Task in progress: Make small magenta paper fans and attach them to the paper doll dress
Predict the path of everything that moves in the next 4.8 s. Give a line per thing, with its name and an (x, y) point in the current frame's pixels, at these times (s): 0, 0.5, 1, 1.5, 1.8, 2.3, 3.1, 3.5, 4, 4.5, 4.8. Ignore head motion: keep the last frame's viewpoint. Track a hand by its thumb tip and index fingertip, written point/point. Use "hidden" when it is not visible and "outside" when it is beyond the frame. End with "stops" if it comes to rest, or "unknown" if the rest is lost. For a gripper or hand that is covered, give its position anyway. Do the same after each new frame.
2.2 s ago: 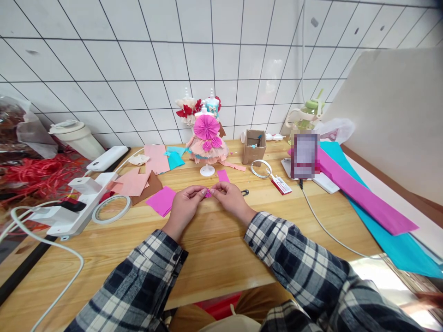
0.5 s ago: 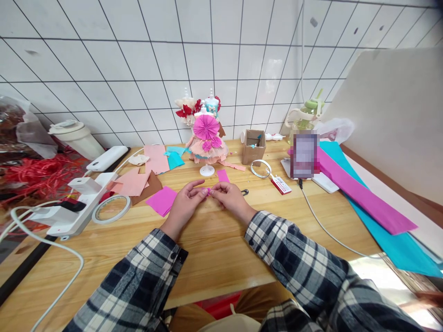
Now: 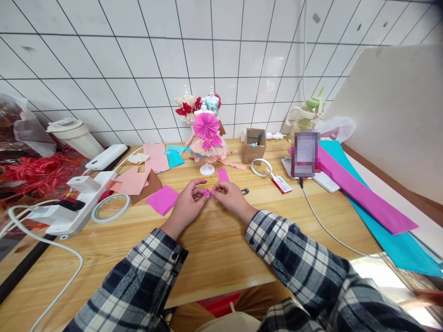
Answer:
small magenta paper fan: (207, 193) (207, 194) (208, 198) (210, 200) (210, 201) (210, 201) (209, 201) (211, 194) (205, 189) (204, 186) (208, 194)
left hand: (213, 195)/(207, 182) (211, 196)/(207, 181) (210, 199)/(207, 188) (205, 200)/(206, 199) (207, 201)/(208, 201) (207, 201)/(208, 201) (206, 199)/(208, 200) (207, 194)/(208, 188) (204, 189)/(203, 188) (203, 186)/(205, 188) (208, 191)/(205, 188)

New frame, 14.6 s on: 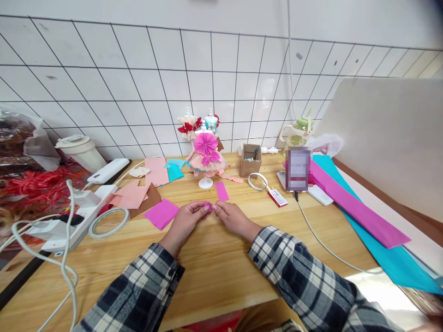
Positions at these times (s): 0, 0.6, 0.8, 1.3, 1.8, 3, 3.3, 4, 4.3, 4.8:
right hand: (213, 207)/(217, 217) (214, 206)/(218, 215) (214, 207)/(217, 212) (217, 204)/(218, 206) (212, 206)/(214, 211) (213, 205)/(214, 213) (213, 205)/(214, 214) (213, 206)/(213, 210) (216, 208)/(216, 204) (215, 207)/(215, 205)

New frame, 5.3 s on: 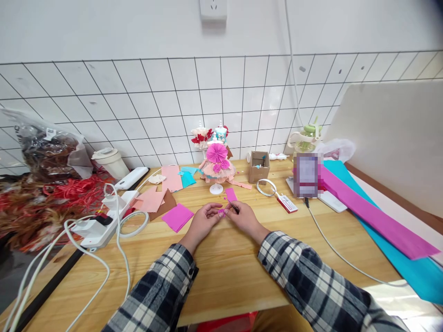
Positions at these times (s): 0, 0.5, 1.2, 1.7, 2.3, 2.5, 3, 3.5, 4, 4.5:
small magenta paper fan: (222, 212) (217, 207) (220, 212) (221, 218) (223, 216) (222, 217) (222, 220) (221, 190) (224, 182) (223, 184)
small black thread snips: (233, 207) (231, 205) (241, 202) (250, 199) stops
mini mannequin in peach paper dress with magenta fans: (217, 164) (217, 164) (217, 164) (217, 164) (215, 163) (216, 166) (204, 168) (212, 171) stops
left hand: (225, 214)/(222, 207) (220, 209)/(220, 209) (223, 213)/(222, 214) (224, 216)/(224, 217) (216, 185)/(215, 183) (216, 186)/(217, 187) (214, 200)/(216, 202) (217, 202)/(219, 203) stops
right hand: (225, 210)/(226, 212) (229, 204)/(227, 210) (236, 205)/(235, 200) (223, 215)/(223, 215) (224, 212)/(225, 212) (224, 211)/(226, 211) (223, 217)/(223, 217) (220, 187)/(222, 186) (223, 175)/(224, 178) (222, 178)/(223, 181)

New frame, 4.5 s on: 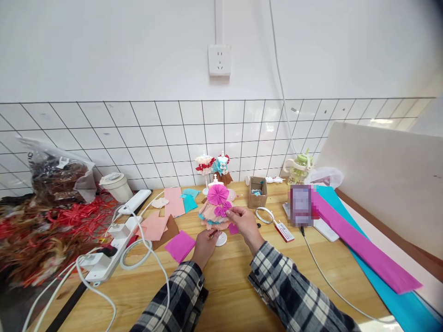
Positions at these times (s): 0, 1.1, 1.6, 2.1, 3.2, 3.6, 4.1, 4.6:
small magenta paper fan: (226, 213) (224, 247) (225, 246) (234, 241) (229, 246) (227, 248) (223, 247) (218, 255)
mini mannequin in peach paper dress with magenta fans: (218, 206) (214, 205) (217, 210) (215, 208) (214, 207) (202, 213) hidden hidden
left hand: (220, 232)/(223, 232) (218, 229)/(220, 228) (215, 228)/(216, 229) (213, 236)/(215, 234) (206, 239)/(205, 232) (201, 238)/(207, 232) unknown
right hand: (226, 212)/(227, 213) (239, 225)/(238, 224) (228, 242)/(226, 242) (233, 242)/(233, 243) (231, 246)/(231, 246) (230, 247)/(230, 247) (224, 248)/(221, 242) (221, 258)/(218, 251)

